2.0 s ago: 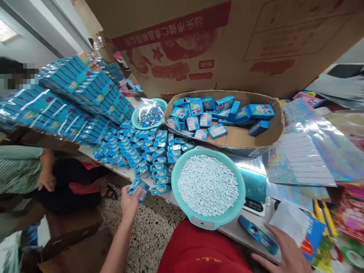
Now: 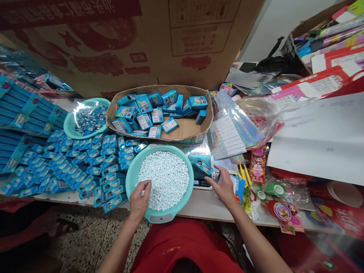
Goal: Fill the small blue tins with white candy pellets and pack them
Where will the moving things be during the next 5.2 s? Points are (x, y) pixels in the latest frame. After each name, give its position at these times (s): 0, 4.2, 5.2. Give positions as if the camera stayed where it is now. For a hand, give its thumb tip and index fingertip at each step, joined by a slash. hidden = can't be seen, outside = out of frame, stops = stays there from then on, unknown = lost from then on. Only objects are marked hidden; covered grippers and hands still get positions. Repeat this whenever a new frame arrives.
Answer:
small blue candy tin: (169, 125) (169, 125) (163, 146)
left hand: (150, 184)/(151, 183) (136, 168)/(138, 161) (156, 154)/(170, 140)
right hand: (207, 177)/(214, 166) (207, 217)/(209, 205) unknown

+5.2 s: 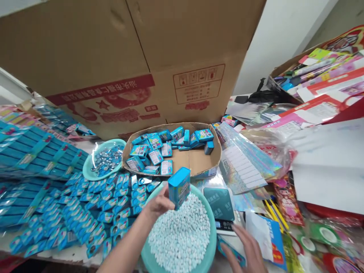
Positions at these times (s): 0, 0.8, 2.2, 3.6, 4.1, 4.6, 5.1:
small blue candy tin: (179, 187) (215, 238) (185, 239) (187, 237) (193, 235) (189, 238) (178, 243)
left hand: (175, 198)/(186, 179) (188, 205)/(183, 195) (169, 207)/(169, 208) (166, 205)/(170, 206) (184, 217)/(181, 216) (171, 215)/(170, 216) (157, 211)/(159, 216)

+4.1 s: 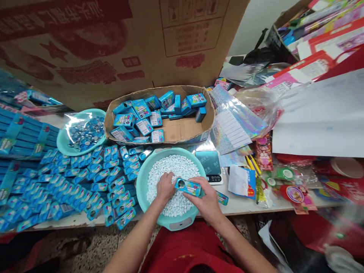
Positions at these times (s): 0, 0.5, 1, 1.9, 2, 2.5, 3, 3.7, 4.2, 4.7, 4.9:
small blue candy tin: (189, 187) (185, 190) (176, 196) (176, 193) (176, 190) (176, 189) (183, 188) (218, 161) stops
left hand: (178, 177)/(175, 177) (167, 174)/(166, 176) (153, 172)/(156, 176) (157, 170)/(161, 176) (158, 171)/(163, 176) (158, 171)/(162, 177) (156, 171)/(160, 174) (171, 183)/(170, 177) stops
right hand: (185, 191)/(189, 181) (184, 193)/(184, 186) (171, 198)/(173, 187) (176, 195)/(174, 187) (176, 194)/(174, 186) (170, 193)/(170, 185) (181, 192)/(183, 182) (221, 163)/(223, 156) (248, 171)/(247, 167) (244, 173)/(243, 170) (233, 171)/(236, 165)

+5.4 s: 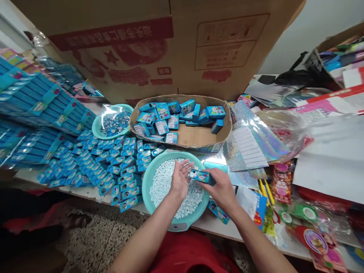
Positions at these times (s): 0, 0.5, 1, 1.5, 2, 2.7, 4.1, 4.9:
small blue candy tin: (201, 177) (192, 179) (199, 180) (227, 172) (224, 173) (224, 173) (195, 187) (239, 222)
small blue candy tin: (171, 138) (171, 138) (171, 138) (171, 138) (171, 138) (171, 138) (171, 138) (175, 123)
left hand: (176, 161)/(187, 162) (179, 166)/(183, 167) (181, 171)/(179, 166) (176, 176)/(175, 175) (177, 176)/(178, 176) (180, 181)/(180, 178) (178, 177)/(180, 175) (176, 137)/(175, 133)
right hand: (200, 181)/(203, 173) (191, 182)/(193, 174) (197, 185)/(200, 176) (223, 175)/(229, 171) (253, 194)/(253, 191) (247, 199)/(246, 197) (195, 193)/(197, 184) (238, 223)/(250, 219)

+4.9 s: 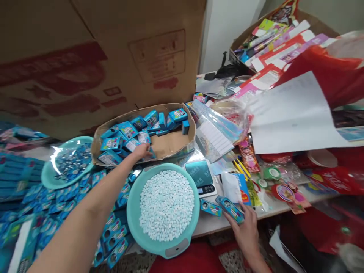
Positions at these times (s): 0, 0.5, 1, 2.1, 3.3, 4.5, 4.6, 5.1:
small blue candy tin: (144, 139) (156, 185) (177, 200) (195, 212) (172, 202) (171, 203) (169, 200) (175, 204)
left hand: (150, 153)/(146, 149) (147, 181)/(148, 183) (156, 197)/(160, 195) (160, 189)/(164, 192) (146, 182)/(149, 187) (149, 182)/(153, 185) (149, 181)/(154, 184) (144, 178)/(149, 180)
right hand: (229, 212)/(237, 202) (184, 207)/(189, 187) (168, 214)/(168, 189) (204, 189)/(176, 197) (165, 208)/(168, 197) (165, 208)/(166, 196) (165, 209)/(166, 197) (172, 209)/(175, 196)

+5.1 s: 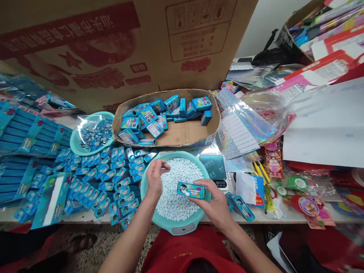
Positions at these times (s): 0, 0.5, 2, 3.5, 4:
small blue candy tin: (191, 190) (195, 187) (185, 190) (220, 167) (219, 167)
left hand: (163, 161)/(167, 164) (184, 179)/(180, 181) (165, 167)/(168, 175) (182, 190)/(181, 185) (174, 181)/(174, 183)
right hand: (189, 194)/(192, 183) (194, 191)/(197, 182) (183, 196)/(184, 188) (224, 172)/(232, 162) (253, 183)/(254, 180)

